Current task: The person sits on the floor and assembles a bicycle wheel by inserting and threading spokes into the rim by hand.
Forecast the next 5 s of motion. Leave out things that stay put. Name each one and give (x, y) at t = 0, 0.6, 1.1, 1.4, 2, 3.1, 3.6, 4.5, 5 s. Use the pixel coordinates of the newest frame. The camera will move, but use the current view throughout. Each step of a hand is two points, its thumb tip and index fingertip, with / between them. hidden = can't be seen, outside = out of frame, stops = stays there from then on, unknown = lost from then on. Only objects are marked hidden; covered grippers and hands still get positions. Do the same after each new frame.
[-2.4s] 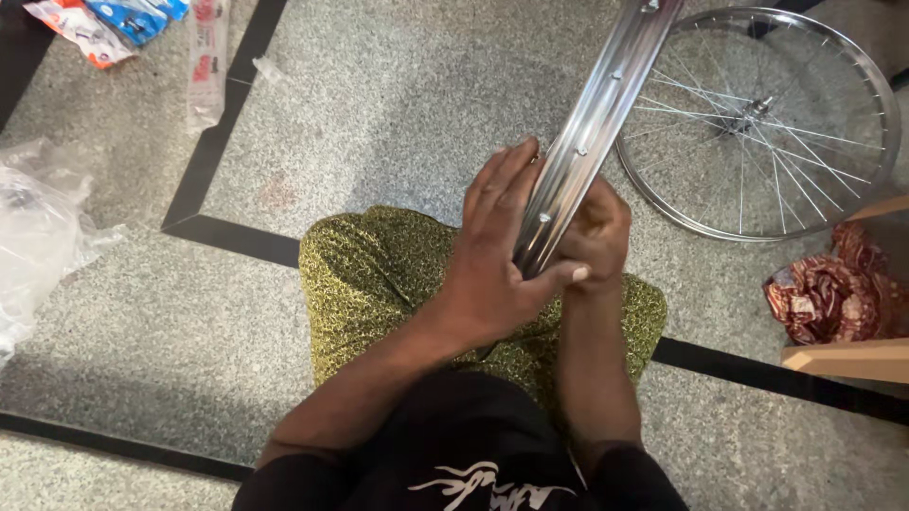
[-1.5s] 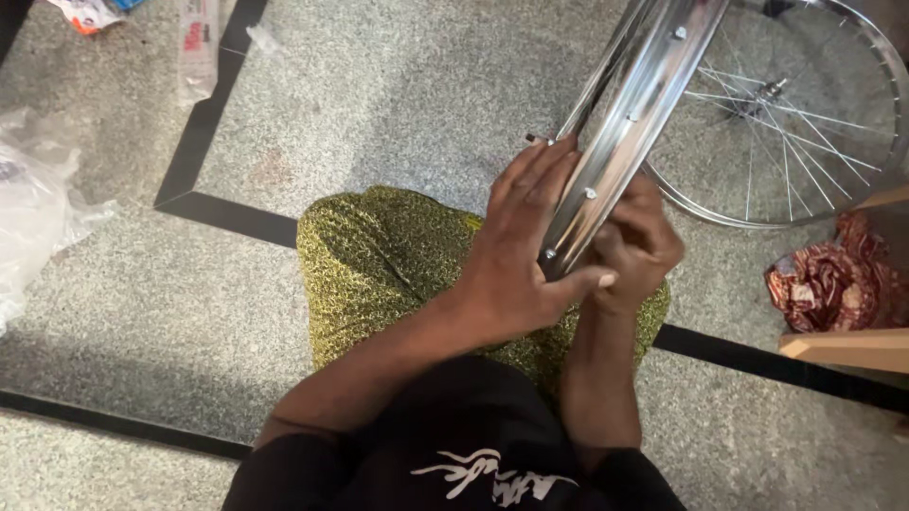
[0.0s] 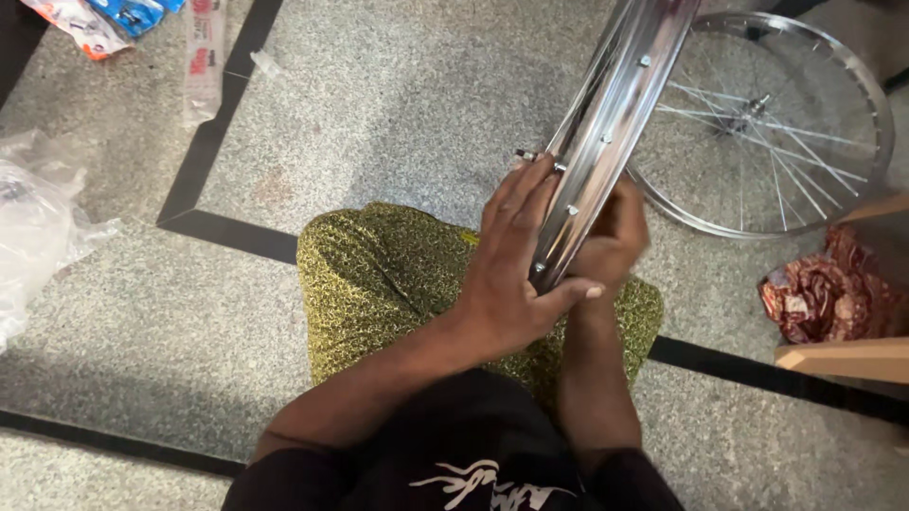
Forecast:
chrome spoked bicycle wheel: (606, 145) (587, 145) (582, 142) (591, 147) (586, 151) (581, 160) (601, 153) (597, 146) (598, 163)
left hand: (597, 295)/(545, 175) (589, 290)/(528, 177) (592, 286)/(535, 167) (578, 262)/(549, 140) (594, 268)/(548, 132) (584, 269)/(545, 153) (601, 277)/(559, 159) (590, 280)/(550, 169) (603, 271)/(557, 155)
right hand: (589, 188)/(589, 186) (548, 189)/(542, 189) (574, 258)/(556, 230) (573, 236)/(553, 214) (573, 223)/(569, 216) (563, 225)/(552, 213) (604, 200)/(564, 182) (595, 221)/(604, 219) (596, 233)/(587, 205)

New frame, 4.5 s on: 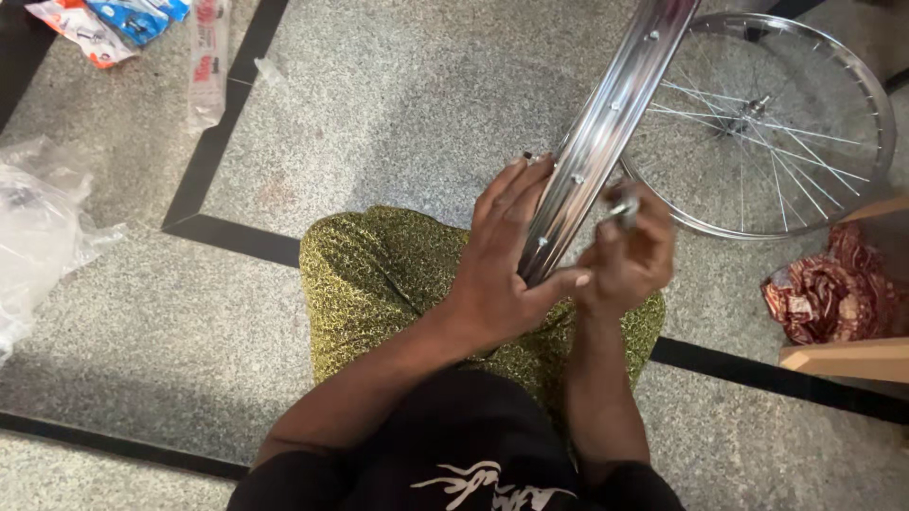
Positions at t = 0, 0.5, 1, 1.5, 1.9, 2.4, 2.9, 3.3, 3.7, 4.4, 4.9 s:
chrome spoked bicycle wheel: (596, 145) (597, 162) (608, 165) (605, 153) (606, 150) (616, 144) (597, 161) (582, 153) stops
left hand: (590, 278)/(549, 168) (603, 270)/(556, 153) (607, 295)/(559, 178) (599, 289)/(554, 171) (597, 291)/(551, 176) (600, 301)/(559, 177) (586, 313)/(540, 196) (600, 257)/(542, 132) (605, 264)/(549, 145) (595, 265)/(543, 146) (591, 269)/(541, 155)
right hand: (595, 220)/(604, 218) (596, 232)/(588, 204) (583, 244)/(598, 233) (581, 255)/(582, 231) (577, 244)/(580, 234) (571, 240)/(576, 212) (567, 184)/(581, 160) (577, 193)/(566, 183) (584, 220)/(580, 219) (569, 229)/(568, 206) (578, 253)/(558, 233)

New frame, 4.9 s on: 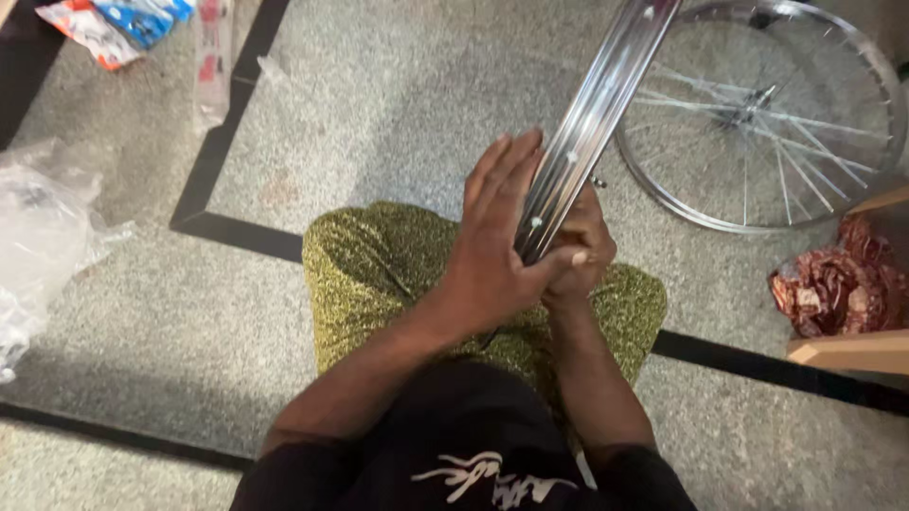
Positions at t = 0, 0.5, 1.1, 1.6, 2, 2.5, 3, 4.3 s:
chrome spoked bicycle wheel: (577, 145) (576, 151) (586, 136) (572, 146) (588, 142) (591, 136) (595, 137) (575, 144)
left hand: (583, 260)/(531, 146) (574, 261)/(525, 150) (588, 266)/(541, 150) (584, 262)/(532, 151) (593, 270)/(543, 159) (589, 274)/(538, 165) (581, 290)/(536, 183) (575, 262)/(531, 150)
right hand: (570, 244)/(550, 225) (565, 223)/(556, 203) (552, 215)/(548, 208) (542, 208)/(541, 200) (547, 211)/(546, 199) (553, 214)/(563, 196) (583, 206)/(591, 197) (560, 212)/(557, 203)

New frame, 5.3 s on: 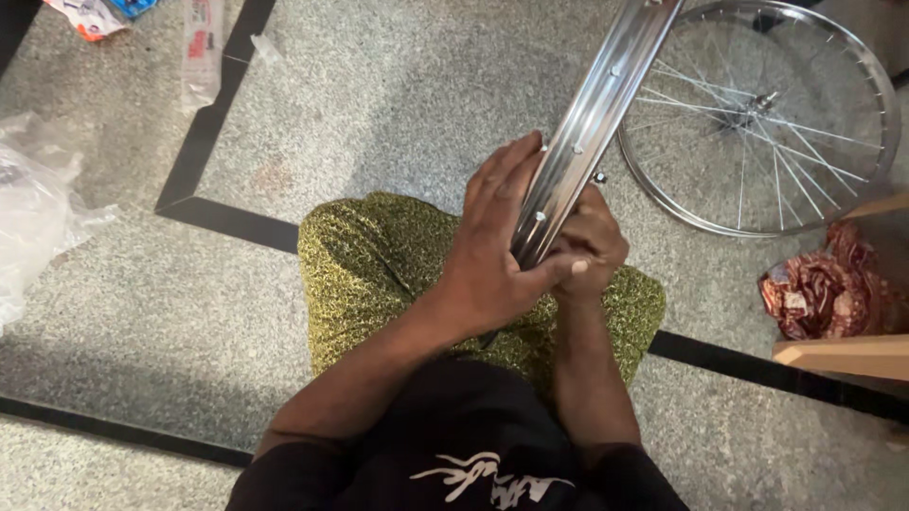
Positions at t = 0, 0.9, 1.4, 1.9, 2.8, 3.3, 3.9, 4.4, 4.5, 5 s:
chrome spoked bicycle wheel: (581, 142) (588, 142) (588, 148) (609, 136) (617, 149) (611, 148) (616, 143) (597, 144) (604, 145) (607, 148)
left hand: (585, 266)/(537, 149) (579, 272)/(541, 163) (583, 279)/(544, 167) (593, 294)/(553, 171) (619, 271)/(579, 141) (615, 270)/(580, 141) (610, 270)/(570, 144) (599, 260)/(552, 138) (609, 263)/(564, 145) (610, 266)/(565, 147)
right hand: (561, 241)/(557, 219) (560, 228)/(557, 221) (568, 240)/(561, 204) (599, 176)/(605, 163) (581, 228)/(573, 221) (563, 209)/(558, 205) (583, 231)/(559, 197) (594, 242)/(586, 226) (582, 231)/(587, 217) (557, 224)/(565, 203)

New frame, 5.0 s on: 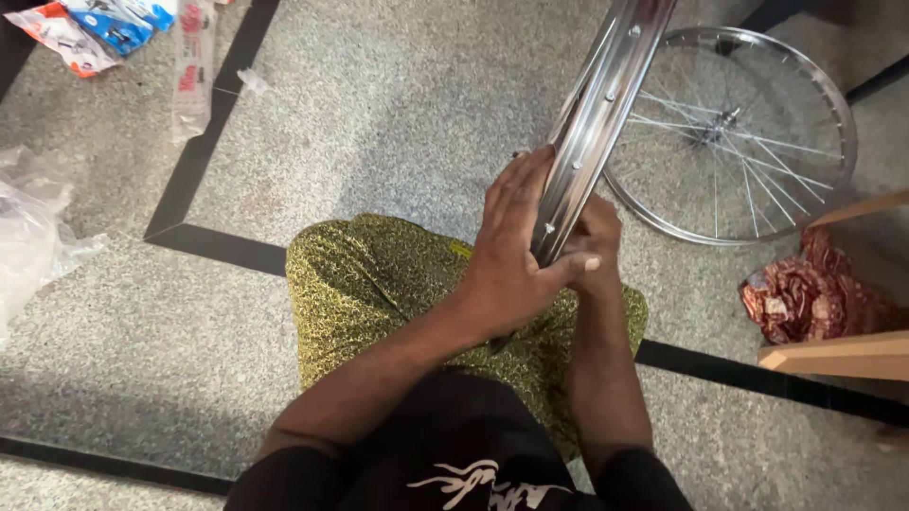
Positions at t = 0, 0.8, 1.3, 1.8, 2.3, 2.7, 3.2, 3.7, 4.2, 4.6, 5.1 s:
chrome spoked bicycle wheel: (584, 150) (574, 149) (560, 152) (547, 153) (561, 150) (557, 153) (582, 155) (597, 152) (596, 155) (582, 156) (586, 156)
left hand: (594, 262)/(542, 150) (572, 255)/(528, 139) (570, 260)/(521, 152) (564, 252)/(510, 146) (569, 261)/(517, 149) (567, 265)/(515, 154) (573, 267)/(531, 171) (575, 275)/(540, 176) (588, 277)/(554, 169) (591, 271)/(546, 159) (589, 263)/(551, 155)
right hand: (542, 226)/(548, 206) (564, 226)/(553, 215) (541, 220)/(536, 207) (511, 191)/(504, 185) (535, 207)/(517, 183) (529, 217)/(529, 194) (565, 240)/(562, 221) (562, 239)/(571, 226) (577, 269)/(567, 241) (577, 225)/(565, 220) (570, 225)/(560, 217)

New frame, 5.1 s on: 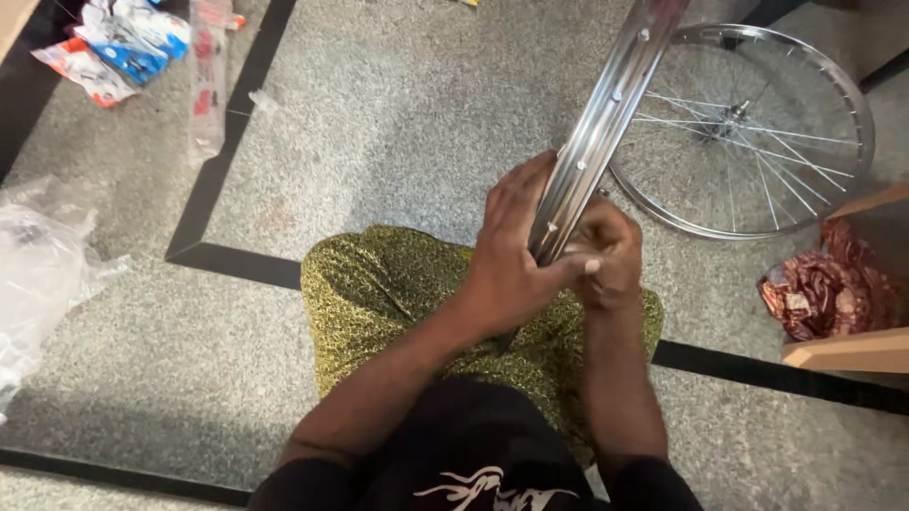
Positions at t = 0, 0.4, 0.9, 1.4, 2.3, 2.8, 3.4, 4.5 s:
chrome spoked bicycle wheel: (587, 156) (601, 145) (604, 156) (610, 162) (567, 160) (561, 163) (564, 158) (562, 166)
left hand: (593, 263)/(551, 156) (606, 263)/(557, 152) (612, 259)/(565, 149) (612, 270)/(571, 157) (577, 275)/(530, 159) (575, 256)/(522, 157) (581, 251)/(527, 152) (578, 264)/(524, 156)
right hand: (573, 226)/(564, 218) (560, 207)/(558, 203) (594, 231)/(593, 211) (606, 248)/(585, 237) (545, 244)/(540, 230) (536, 235)/(537, 218) (545, 241)/(542, 210) (530, 212)/(536, 192)

